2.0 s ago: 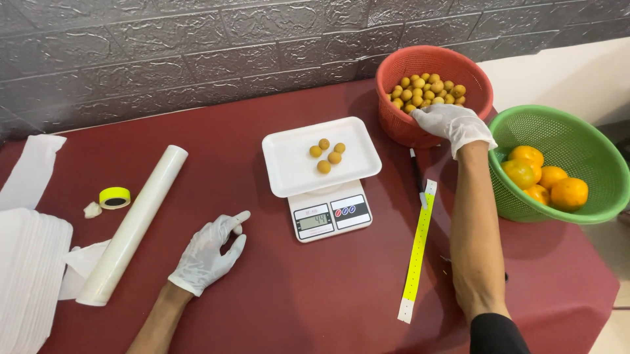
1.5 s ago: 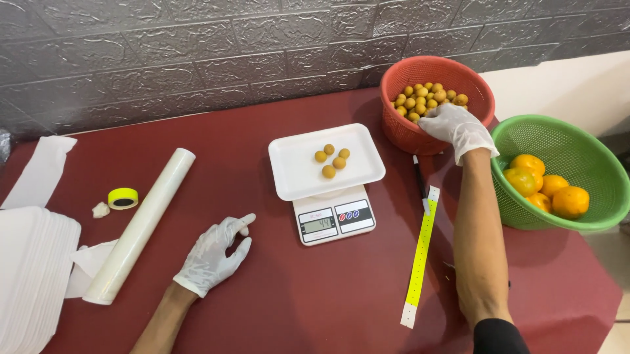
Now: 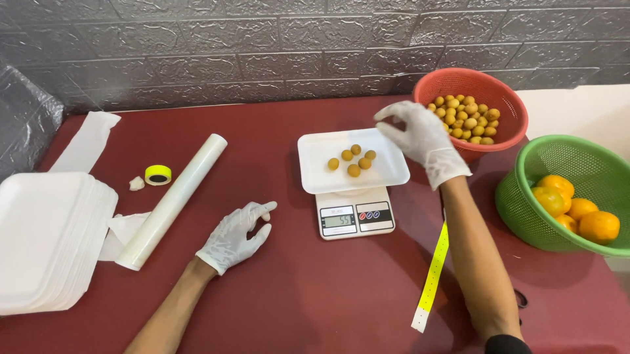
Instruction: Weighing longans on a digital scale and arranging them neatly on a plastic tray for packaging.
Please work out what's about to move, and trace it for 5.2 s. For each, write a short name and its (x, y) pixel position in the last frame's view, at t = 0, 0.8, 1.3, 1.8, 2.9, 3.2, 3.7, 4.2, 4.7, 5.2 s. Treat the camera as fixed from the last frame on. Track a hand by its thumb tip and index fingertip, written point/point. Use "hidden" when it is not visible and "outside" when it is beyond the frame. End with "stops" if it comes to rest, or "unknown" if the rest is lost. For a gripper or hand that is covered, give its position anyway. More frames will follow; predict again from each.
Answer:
right hand: (377, 130)/(379, 120) (438, 116)/(448, 114) (434, 117)/(451, 121) (442, 122)/(440, 114) (431, 117)/(431, 110) (432, 115)/(440, 108) (367, 149)/(372, 135) (433, 108)/(433, 101) (443, 121)/(456, 127) (442, 116)/(445, 109)

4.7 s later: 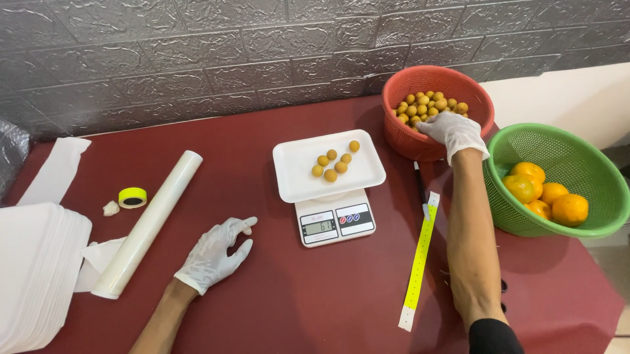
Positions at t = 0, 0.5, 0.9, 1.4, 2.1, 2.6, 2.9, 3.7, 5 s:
yellow-brown longan: hidden hidden (339, 131) (318, 147) stops
left hand: (249, 243)/(254, 227) (250, 244)/(256, 224) (249, 244)/(255, 228) (249, 246)/(255, 226) (248, 246)/(255, 225) (246, 247)/(253, 226) (247, 247)/(254, 225) (255, 229)/(244, 195) (264, 167)/(252, 149)
right hand: (414, 120)/(428, 124) (413, 115)/(415, 107) (340, 142)/(333, 127) (318, 156)/(315, 142) (325, 140)/(325, 134) (434, 115)/(434, 107) (437, 125)/(430, 115) (418, 118)/(421, 112) (352, 168)/(354, 155)

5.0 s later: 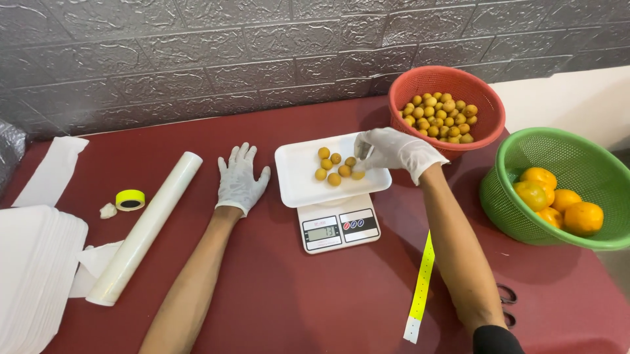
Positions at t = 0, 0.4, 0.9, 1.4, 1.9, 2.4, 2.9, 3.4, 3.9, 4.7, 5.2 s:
yellow-brown longan: hidden hidden hidden (402, 106) (345, 148) stops
yellow-brown longan: hidden hidden hidden hidden hidden hidden hidden hidden (317, 154) (306, 172) (306, 172)
right hand: (358, 171)/(360, 158) (430, 114)/(431, 107) (426, 127)/(428, 117) (396, 118)/(407, 103) (345, 154)/(345, 144) (368, 125)/(368, 116) (432, 129)/(439, 126) (412, 109)/(417, 98) (319, 164)/(317, 149) (380, 106)/(382, 100) (422, 123)/(410, 108)

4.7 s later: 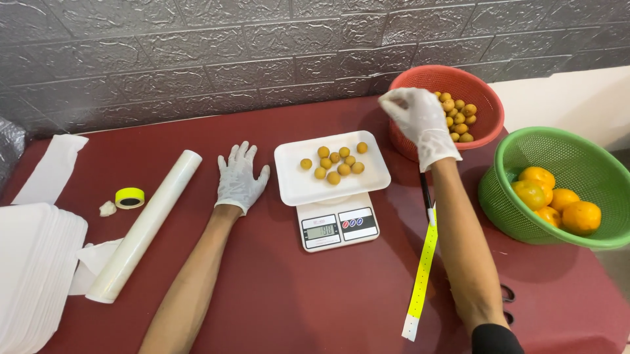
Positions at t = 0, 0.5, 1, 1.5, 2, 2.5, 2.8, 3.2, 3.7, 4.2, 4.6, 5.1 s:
yellow-brown longan: hidden hidden hidden hidden hidden (317, 151) (311, 159) stops
yellow-brown longan: hidden hidden hidden hidden hidden hidden hidden hidden hidden hidden (382, 134) (362, 158)
right hand: (380, 106)/(381, 100) (421, 124)/(409, 109) (417, 126)/(414, 101) (411, 126)/(412, 117) (410, 107)/(417, 99) (319, 160)/(313, 144) (312, 165)/(314, 152) (333, 140)/(330, 133) (424, 120)/(429, 118) (423, 120)/(434, 117) (377, 146)/(379, 129) (367, 157)/(360, 144)

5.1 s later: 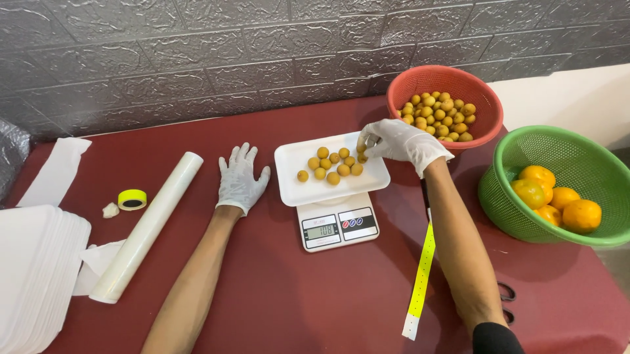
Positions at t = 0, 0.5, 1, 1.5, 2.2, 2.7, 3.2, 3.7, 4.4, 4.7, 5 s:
right hand: (367, 156)/(361, 143) (435, 120)/(440, 114) (420, 131)/(430, 131) (429, 139)/(431, 128) (360, 157)/(360, 143) (368, 142)/(368, 133) (430, 120)/(434, 114) (422, 129)/(432, 131) (425, 129)/(436, 132) (434, 133)/(429, 130) (414, 119)/(414, 105)

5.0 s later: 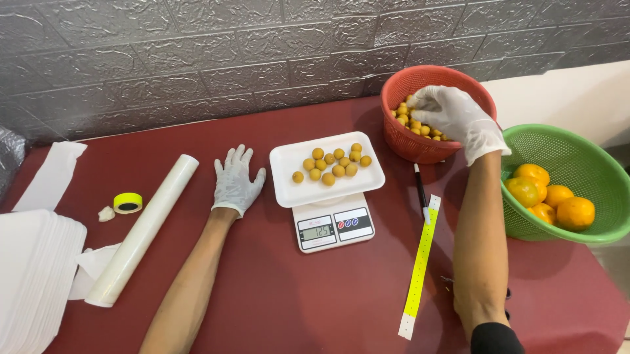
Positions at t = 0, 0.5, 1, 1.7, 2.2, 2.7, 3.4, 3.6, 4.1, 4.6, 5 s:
yellow-brown longan: hidden hidden hidden hidden hidden (340, 132) (329, 148) stops
right hand: (409, 119)/(409, 106) (342, 143)/(344, 138) (362, 121)/(362, 113) (414, 128)/(414, 124) (412, 128)/(415, 114) (343, 142)/(337, 128) (392, 106)/(394, 99) (411, 116)/(414, 112) (405, 122)/(410, 119) (407, 128)/(416, 125) (377, 121)/(384, 106)

